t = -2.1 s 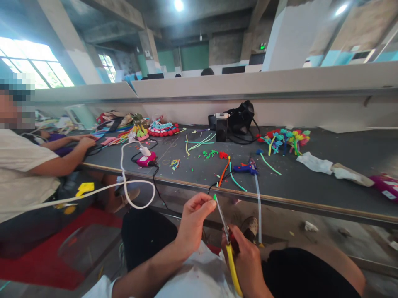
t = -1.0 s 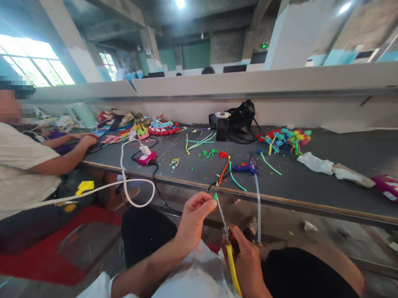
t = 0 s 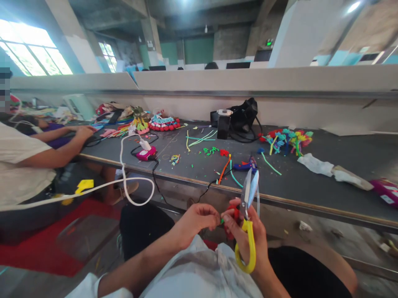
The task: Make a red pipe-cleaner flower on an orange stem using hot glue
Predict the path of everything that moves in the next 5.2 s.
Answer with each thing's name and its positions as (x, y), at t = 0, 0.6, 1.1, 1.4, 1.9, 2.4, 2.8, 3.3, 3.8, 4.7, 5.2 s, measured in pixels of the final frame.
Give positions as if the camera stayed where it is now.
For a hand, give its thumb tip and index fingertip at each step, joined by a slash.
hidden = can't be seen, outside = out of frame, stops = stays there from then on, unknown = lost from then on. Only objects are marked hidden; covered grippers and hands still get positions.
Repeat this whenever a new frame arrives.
scissors with yellow and red handles: (246, 219) (230, 235) (226, 237) (226, 237) (225, 239) (228, 238) (226, 240) (244, 224) (246, 220) (244, 224) (226, 239)
small green pipe-cleaner piece: (222, 221) (213, 194) (213, 193) (214, 193) (214, 194) (215, 196) (215, 195) (219, 205) (223, 222) (215, 203) (214, 196)
left hand: (219, 223)/(219, 226) (214, 202)/(210, 204) (214, 200)/(212, 201) (215, 201)/(212, 201) (215, 201)/(212, 202) (217, 203)/(213, 204) (218, 202)/(213, 204) (219, 213)/(217, 212) (221, 226)/(223, 228) (216, 209)/(214, 212) (215, 201)/(214, 203)
right hand: (227, 216)/(232, 205) (223, 226)/(226, 215) (221, 230)/(223, 220) (221, 231)/(222, 222) (220, 233)/(221, 224) (220, 233)/(221, 224) (219, 234)/(219, 226) (228, 221)/(231, 211) (230, 215)/(233, 206) (228, 220)/(231, 213) (221, 235)/(221, 222)

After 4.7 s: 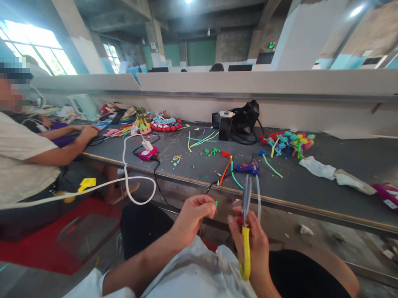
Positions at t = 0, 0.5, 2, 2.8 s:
scissors with yellow and red handles: (245, 225) (227, 240) (228, 241) (273, 211)
small green pipe-cleaner piece: (216, 204) (215, 196) (216, 195) (207, 164)
left hand: (217, 209)/(215, 212) (216, 201)/(216, 203) (218, 200)/(215, 202) (206, 166)/(207, 167)
right hand: (229, 221)/(232, 214) (222, 236)/(221, 223) (225, 237)/(223, 228) (264, 206)/(273, 199)

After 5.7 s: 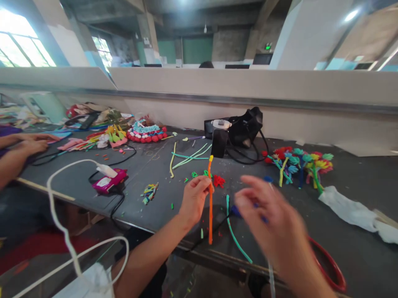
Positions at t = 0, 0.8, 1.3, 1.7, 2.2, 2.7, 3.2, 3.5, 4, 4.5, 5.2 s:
orange pipe-cleaner stem with yellow tip: (211, 201) (197, 213) (201, 233) (227, 235) (195, 219) (199, 227) (210, 229) (213, 222) (197, 224) (199, 220) (200, 217)
blue hot glue gun: (254, 210) (254, 210) (254, 210) (254, 210) (250, 207) (251, 207) (243, 202) (238, 191) (301, 200) (266, 223) (260, 234)
left hand: (211, 181)/(210, 185) (201, 178)/(205, 184) (222, 210)/(220, 222) (217, 227)/(230, 224) (216, 198)/(213, 202) (225, 201)/(222, 206) (234, 207)/(231, 211) (224, 201)/(222, 203) (213, 194)/(211, 199) stops
right hand: (229, 203)/(232, 191) (199, 257)/(203, 269) (228, 200)/(226, 206) (240, 209)/(239, 215) (252, 208)/(260, 213) (256, 213)/(263, 217) (252, 210)/(256, 205) (247, 214)/(242, 195) (304, 189)/(287, 183) (247, 229)/(246, 223) (242, 238)/(247, 231)

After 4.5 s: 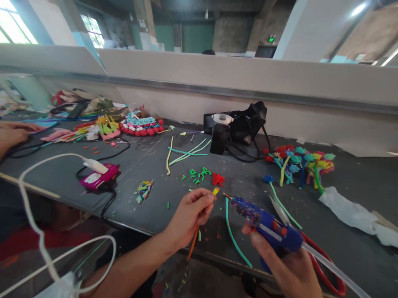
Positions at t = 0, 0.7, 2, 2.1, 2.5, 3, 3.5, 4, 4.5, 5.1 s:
orange pipe-cleaner stem with yellow tip: (198, 225) (199, 221) (199, 223) (199, 223) (197, 224) (197, 228) (197, 229) (193, 229) (191, 225) (188, 218)
blue hot glue gun: (269, 227) (259, 236) (257, 233) (257, 233) (262, 235) (256, 234) (256, 233) (251, 205) (260, 197) (250, 199)
left hand: (215, 197)/(213, 202) (215, 199)/(212, 205) (216, 201)/(212, 207) (215, 201)/(213, 207) (214, 198)/(212, 205) (215, 199)/(214, 208) (217, 201)/(214, 210) (212, 197)/(211, 203) (208, 193)/(208, 198) (202, 186)/(202, 191)
right hand: (252, 236)/(250, 228) (245, 246)/(250, 237) (246, 238)/(250, 248) (246, 237)/(249, 247) (248, 241)/(252, 242) (245, 237)/(249, 248) (245, 239)/(248, 245) (247, 213)/(253, 206) (254, 201)/(259, 195) (256, 201)/(254, 192)

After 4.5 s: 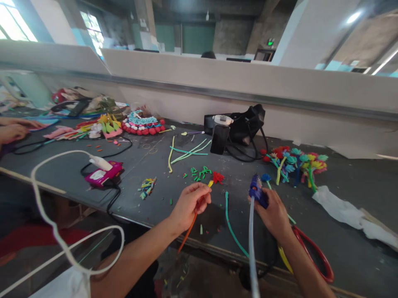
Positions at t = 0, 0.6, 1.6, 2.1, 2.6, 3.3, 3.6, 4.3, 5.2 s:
orange pipe-cleaner stem with yellow tip: (195, 218) (192, 211) (195, 214) (201, 215) (202, 216) (197, 219) (197, 219) (197, 220) (206, 218)
blue hot glue gun: (257, 193) (249, 195) (248, 181) stops
small red pipe-cleaner petal: hidden hidden (221, 183) (217, 189) (218, 190) (222, 191) stops
left hand: (210, 189)/(210, 193) (205, 182)/(204, 186) (211, 183)/(208, 188) (216, 185)/(214, 191) (218, 187)/(215, 193) (222, 192)/(220, 195) (222, 194)/(221, 196) (222, 193)/(221, 197) (219, 188)/(217, 194)
right hand: (252, 198)/(257, 192) (254, 198)/(252, 190) (224, 185)/(222, 185) (222, 192)/(218, 191) (222, 192)/(220, 193) (230, 191)/(226, 192) (231, 192)/(227, 192) (233, 191)/(229, 190) (228, 191)/(224, 191)

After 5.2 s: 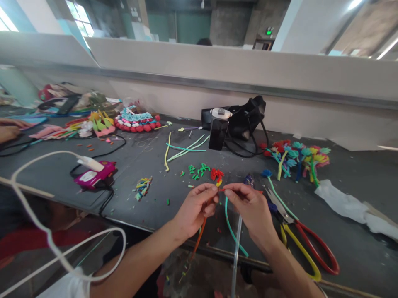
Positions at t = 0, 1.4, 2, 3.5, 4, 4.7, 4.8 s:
left hand: (218, 188)/(216, 194) (216, 189)/(220, 195) (222, 195)/(224, 200) stops
right hand: (227, 191)/(224, 190) (235, 190)/(232, 187) (230, 192)/(229, 191) (229, 190)/(230, 183) (230, 191)/(229, 191) (230, 190)/(230, 192) (232, 189)/(232, 188)

